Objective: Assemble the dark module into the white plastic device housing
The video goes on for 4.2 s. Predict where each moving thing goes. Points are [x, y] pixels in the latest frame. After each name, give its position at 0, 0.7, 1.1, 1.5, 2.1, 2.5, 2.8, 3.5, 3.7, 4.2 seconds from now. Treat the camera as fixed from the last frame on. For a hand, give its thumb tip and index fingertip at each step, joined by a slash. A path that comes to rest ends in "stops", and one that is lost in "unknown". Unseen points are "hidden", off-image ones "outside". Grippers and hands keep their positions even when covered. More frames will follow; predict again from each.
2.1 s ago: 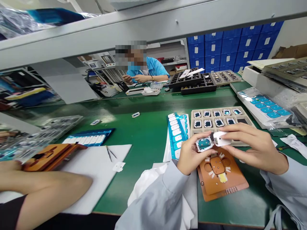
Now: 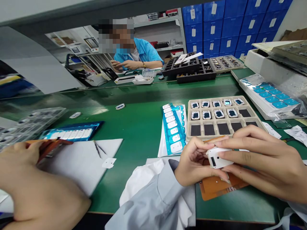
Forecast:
left hand: [232, 192]/[213, 154] [232, 195]/[212, 155] [231, 195]/[212, 154] [232, 195]/[214, 154] [232, 198]/[212, 157] [232, 199]/[210, 156] [232, 201]/[210, 156] stops
right hand: [233, 163]/[220, 158] [233, 164]/[219, 158] [235, 164]/[219, 158] [234, 166]/[220, 157] [234, 167]/[220, 157] [233, 165]/[219, 157] [232, 165]/[217, 157] [230, 169]/[216, 159] [229, 167]/[218, 155] [227, 168]/[218, 157]

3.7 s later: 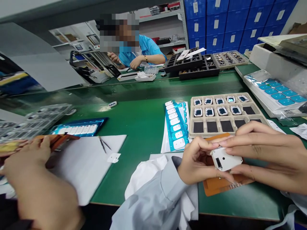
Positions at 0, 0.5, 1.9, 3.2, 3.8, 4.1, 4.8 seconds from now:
left hand: [235, 198]/[220, 153] [237, 198]/[218, 150] [237, 207]/[219, 153] [238, 203]/[222, 155] [239, 208]/[223, 157] [239, 208]/[224, 155] [237, 210]/[224, 156]
right hand: [234, 164]/[222, 152] [231, 165]/[223, 154] [235, 164]/[222, 158] [238, 169]/[224, 161] [239, 169]/[226, 165] [238, 173]/[225, 165] [237, 171]/[225, 165]

